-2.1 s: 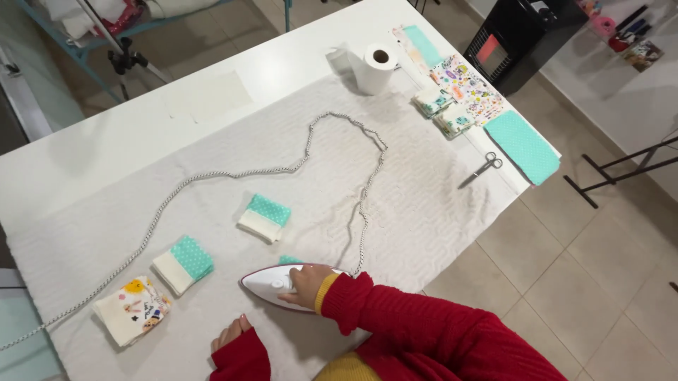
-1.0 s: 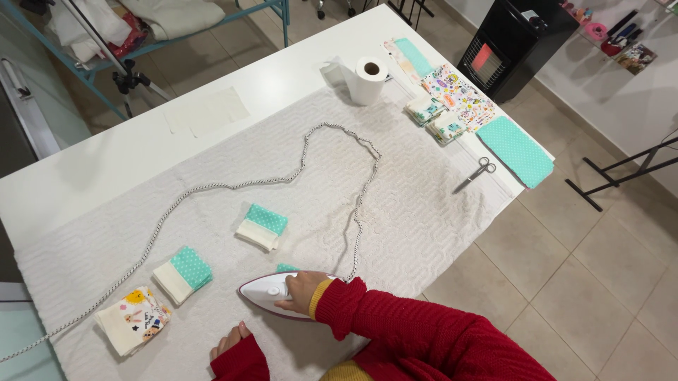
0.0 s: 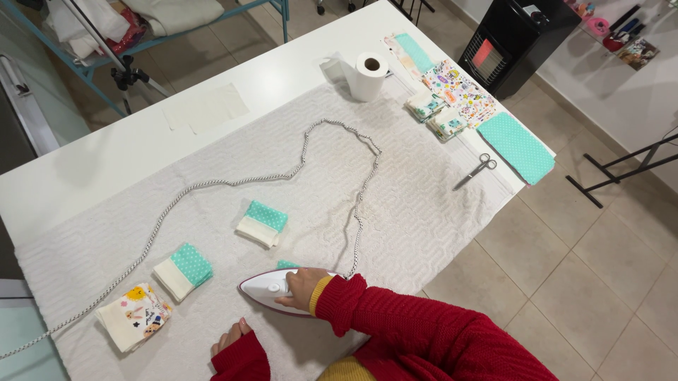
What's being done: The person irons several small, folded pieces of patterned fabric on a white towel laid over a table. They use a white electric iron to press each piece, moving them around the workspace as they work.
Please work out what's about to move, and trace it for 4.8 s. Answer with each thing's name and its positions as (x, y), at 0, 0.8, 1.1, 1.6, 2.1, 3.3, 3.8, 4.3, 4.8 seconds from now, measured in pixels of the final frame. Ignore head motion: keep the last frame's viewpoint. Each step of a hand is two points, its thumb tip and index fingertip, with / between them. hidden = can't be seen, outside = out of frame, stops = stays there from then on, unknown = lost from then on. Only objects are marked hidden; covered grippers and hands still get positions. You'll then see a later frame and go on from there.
white electric iron: (282, 291) (301, 277) (318, 274) (348, 277) (366, 275) (279, 299) (299, 290) (298, 289) (292, 277)
teal polka-dot and cream fabric piece: (285, 265) (285, 265) (281, 283) (286, 285) (257, 296) hidden (283, 306) stops
left hand: (242, 320)/(247, 337) (254, 307)/(248, 306) (276, 296)/(259, 287) (274, 297)/(256, 290) (279, 303)/(274, 293) (272, 344)/(266, 343) (275, 349)/(271, 347) (285, 332)/(281, 322) (277, 328)/(276, 318)
right hand: (277, 302)/(299, 287) (292, 283)/(316, 275) (311, 281)/(334, 268) (339, 284)/(359, 271) (358, 275)/(378, 263) (278, 312)/(302, 295) (297, 295)/(314, 274) (294, 292)/(311, 272) (286, 287)/(308, 272)

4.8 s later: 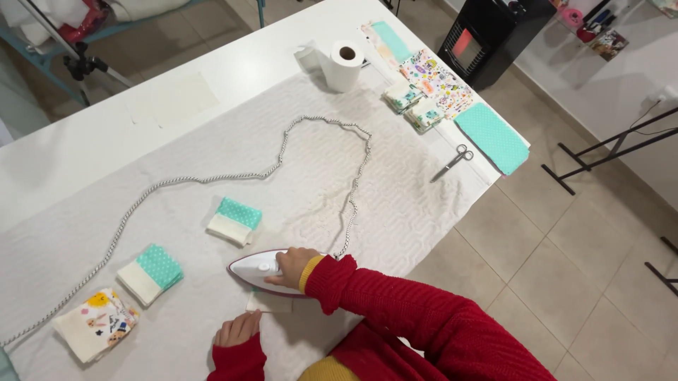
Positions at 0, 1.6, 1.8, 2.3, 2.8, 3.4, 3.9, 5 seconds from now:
white electric iron: (271, 271) (272, 270) (267, 275) (308, 279) (278, 298) (292, 286) (321, 246) (321, 253)
teal polka-dot and cream fabric piece: (270, 300) (270, 300) (270, 300) (270, 300) (270, 300) (270, 300) (268, 299) (177, 338)
right hand: (265, 281)/(287, 265) (265, 280)/(288, 265) (266, 282)/(286, 265) (300, 282)/(320, 263) (278, 303)/(296, 282) (284, 292)/(304, 273) (313, 244)/(336, 238) (313, 250)/(334, 239)

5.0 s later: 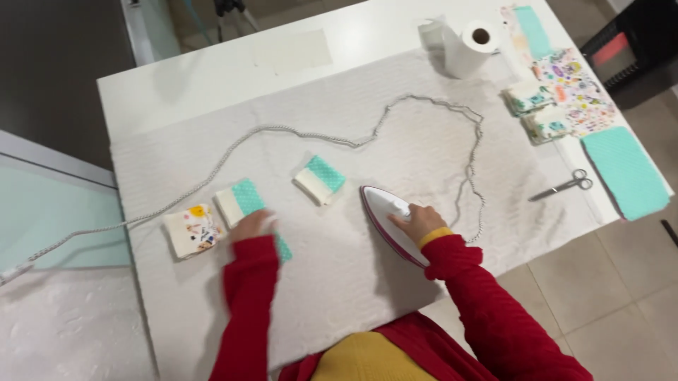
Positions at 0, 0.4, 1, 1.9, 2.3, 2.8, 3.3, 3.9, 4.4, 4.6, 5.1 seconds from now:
white electric iron: (395, 222) (389, 221) (389, 222) (357, 248) (356, 243) (356, 242) (355, 241) (356, 240) (355, 238) (355, 238) (370, 253)
teal polka-dot and cream fabric piece: (319, 179) (318, 176) (331, 205) (335, 232) (339, 251) stops
left hand: (270, 222)/(265, 212) (327, 192)/(321, 174) (328, 211)/(335, 199) (308, 276)/(315, 269) (306, 277)/(316, 266) (305, 276)/(316, 265) (305, 274)/(315, 264) (305, 274)/(315, 264) (304, 272)/(315, 261) (304, 271)/(315, 260) (313, 283)/(315, 268)
right hand: (389, 216)/(411, 214) (387, 216)/(406, 218) (385, 216)/(403, 216) (356, 249)/(376, 239) (353, 245)/(375, 238) (352, 245)/(374, 237) (352, 244)/(375, 238) (352, 244)/(374, 240) (352, 241)/(375, 237) (351, 240)/(375, 236) (366, 251)/(389, 247)

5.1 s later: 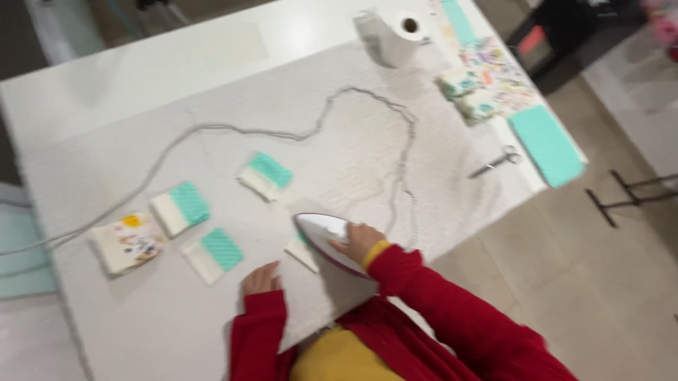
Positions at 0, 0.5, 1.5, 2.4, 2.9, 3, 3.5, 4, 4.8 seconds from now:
white electric iron: (333, 241) (357, 252) (342, 264) (324, 265) (309, 241) (310, 243) (314, 243) (323, 236) (329, 238)
teal polka-dot and cream fabric piece: (303, 250) (281, 257) (279, 261) (308, 230) stops
left hand: (276, 276)/(277, 261) (289, 264)/(278, 256) (288, 258)/(283, 261) (277, 259)/(269, 255) (278, 260)/(275, 271) (279, 259)/(275, 270) (283, 261)/(279, 275) (293, 269)/(290, 264) (306, 279)/(307, 260)
right hand: (329, 240)/(351, 234) (354, 253)/(375, 245) (340, 268)/(357, 255) (323, 274)/(342, 258) (307, 251)/(327, 240) (307, 250)/(330, 241) (310, 252)/(332, 242) (322, 244)/(343, 234) (324, 237)/(347, 232)

